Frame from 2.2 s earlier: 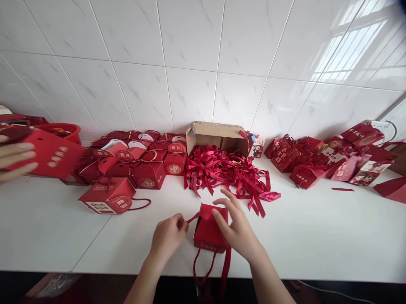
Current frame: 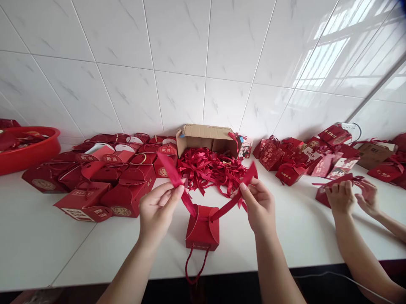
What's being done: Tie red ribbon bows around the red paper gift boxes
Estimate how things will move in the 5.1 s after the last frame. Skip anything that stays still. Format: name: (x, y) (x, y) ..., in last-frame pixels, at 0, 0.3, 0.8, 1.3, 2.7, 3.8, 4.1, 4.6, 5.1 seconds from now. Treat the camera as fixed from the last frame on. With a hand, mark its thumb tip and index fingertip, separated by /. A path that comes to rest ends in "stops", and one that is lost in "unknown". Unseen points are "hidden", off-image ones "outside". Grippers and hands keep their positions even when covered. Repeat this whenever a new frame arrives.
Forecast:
red satin ribbon: (204, 215) (207, 191) (208, 195) (208, 199) (203, 206) (205, 219) stops
left hand: (182, 189)/(182, 183) (205, 187)/(208, 191) (203, 186)/(204, 186) (194, 179)/(194, 183) (155, 203)/(155, 199) (182, 225)/(184, 230) (190, 228)/(194, 237) (199, 224)/(210, 220) (200, 222)/(206, 228)
right hand: (242, 184)/(241, 183) (216, 176)/(214, 182) (224, 170)/(221, 174) (230, 170)/(227, 169) (251, 198)/(248, 196) (227, 226)/(232, 237) (225, 208)/(226, 215) (206, 224)/(207, 227) (211, 230)/(208, 230)

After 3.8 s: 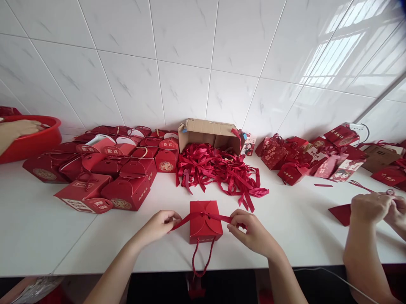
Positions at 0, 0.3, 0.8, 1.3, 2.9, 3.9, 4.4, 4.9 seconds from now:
red gift box with cord handle: (206, 222) (206, 225) (206, 230) (205, 231) (314, 191) (314, 191) hidden hidden
red satin ribbon: (205, 215) (206, 216) (206, 213) (207, 216) (310, 179) hidden hidden hidden
small red gift box: hidden hidden hidden hidden hidden (195, 225) (200, 221) (191, 212)
left hand: (182, 221)/(183, 226) (190, 224)/(193, 234) (199, 220)/(211, 217) (201, 219)/(206, 225) (159, 228)/(158, 211) (166, 230)/(158, 205) (189, 235)/(193, 217) (186, 227)/(184, 232)
right hand: (228, 224)/(232, 235) (226, 205)/(226, 212) (207, 221)/(207, 224) (211, 228)/(208, 227) (252, 228)/(259, 218) (246, 211)/(243, 208) (285, 178)/(282, 173) (248, 179)/(247, 179)

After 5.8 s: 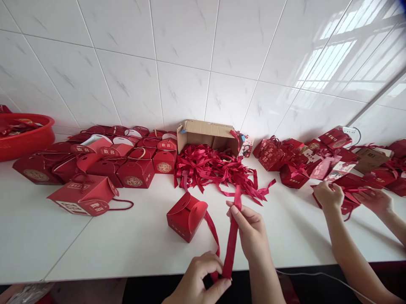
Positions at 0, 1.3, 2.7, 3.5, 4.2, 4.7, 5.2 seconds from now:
small red gift box: (187, 216) (191, 213) (188, 217) (191, 224) (193, 224) (193, 222) (194, 218)
red satin ribbon: (230, 245) (217, 251) (248, 226) (182, 210) (184, 209) (180, 214) (187, 214)
left hand: (228, 277)/(226, 286) (184, 212)/(193, 208) (174, 211)/(174, 208) (174, 219)/(171, 214) (185, 207)/(182, 216) (166, 213)/(163, 221) (170, 239)/(162, 259)
right hand: (230, 209)/(226, 211) (202, 221)/(213, 237) (253, 204)/(247, 211) (186, 208)/(183, 217) (185, 213)/(189, 216) (201, 201)/(199, 203) (214, 223)/(220, 251)

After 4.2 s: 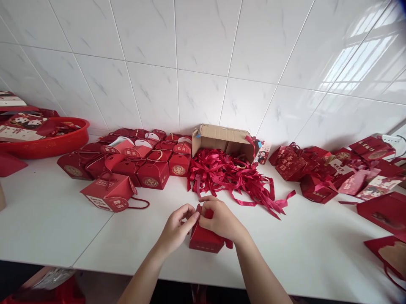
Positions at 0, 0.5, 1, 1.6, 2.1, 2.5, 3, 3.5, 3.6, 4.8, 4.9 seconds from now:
small red gift box: (207, 231) (208, 229) (209, 225) (209, 225) (209, 225) (209, 225) (209, 225) (213, 237) (213, 238) (211, 231) (211, 229)
red satin ribbon: (199, 215) (193, 218) (200, 219) (209, 209) (210, 210) (210, 208) (211, 210) (221, 194) (216, 201) (210, 223) (211, 220)
left hand: (200, 212)/(196, 222) (180, 216)/(177, 223) (184, 244)/(175, 263) (163, 203)/(169, 199) (159, 195)/(168, 194) (186, 174)/(189, 169) (199, 181)/(201, 174) (219, 194)/(217, 203) (219, 199)/(222, 193) (155, 230)/(157, 222) (163, 232)/(163, 227)
right hand: (199, 219)/(203, 223) (216, 208)/(213, 210) (227, 232)/(233, 263) (245, 210)/(241, 212) (255, 200)/(253, 203) (248, 182)/(248, 183) (246, 178)/(245, 175) (226, 199)/(219, 196) (225, 201)/(218, 202) (258, 220)/(258, 225) (256, 217)/(258, 212)

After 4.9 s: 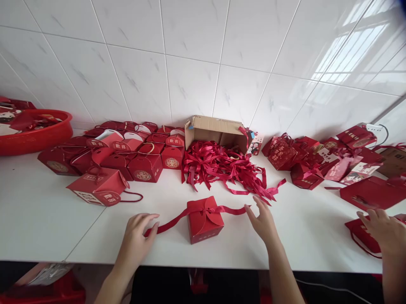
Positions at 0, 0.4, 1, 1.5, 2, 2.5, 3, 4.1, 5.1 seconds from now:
red satin ribbon: (204, 211) (205, 214) (205, 216) (205, 215) (206, 219) (214, 217) (206, 216) (205, 206) (203, 209)
left hand: (156, 225)/(157, 220) (197, 217)/(190, 209) (199, 218)/(187, 228) (192, 211)/(184, 225) (185, 216)/(179, 221) (205, 207)/(202, 197) (191, 208)/(189, 209) (201, 211)/(200, 210) (197, 215)/(195, 224)
right hand: (248, 206)/(250, 201) (214, 208)/(213, 192) (219, 212)/(222, 223) (224, 213)/(226, 224) (229, 217)/(233, 232) (224, 224)/(218, 217) (212, 214)/(205, 218) (207, 212)/(202, 219) (207, 218)/(203, 210)

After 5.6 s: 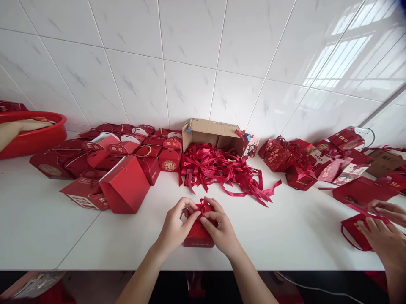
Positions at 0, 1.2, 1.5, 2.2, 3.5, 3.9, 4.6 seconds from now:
small red gift box: (199, 226) (200, 238) stops
red satin ribbon: (202, 209) (202, 230) (198, 232) (199, 232) (195, 225) stops
left hand: (196, 212)/(194, 214) (196, 224)/(200, 229) (192, 221)/(196, 226) (193, 227)/(193, 231) (200, 223)/(197, 224) (201, 218)/(197, 226) (202, 224)/(196, 222)
right hand: (201, 218)/(198, 223) (207, 220)/(201, 208) (212, 221)/(197, 225) (212, 222)/(194, 225) (213, 218)/(211, 215) (211, 215)/(213, 209) (213, 212)/(219, 209)

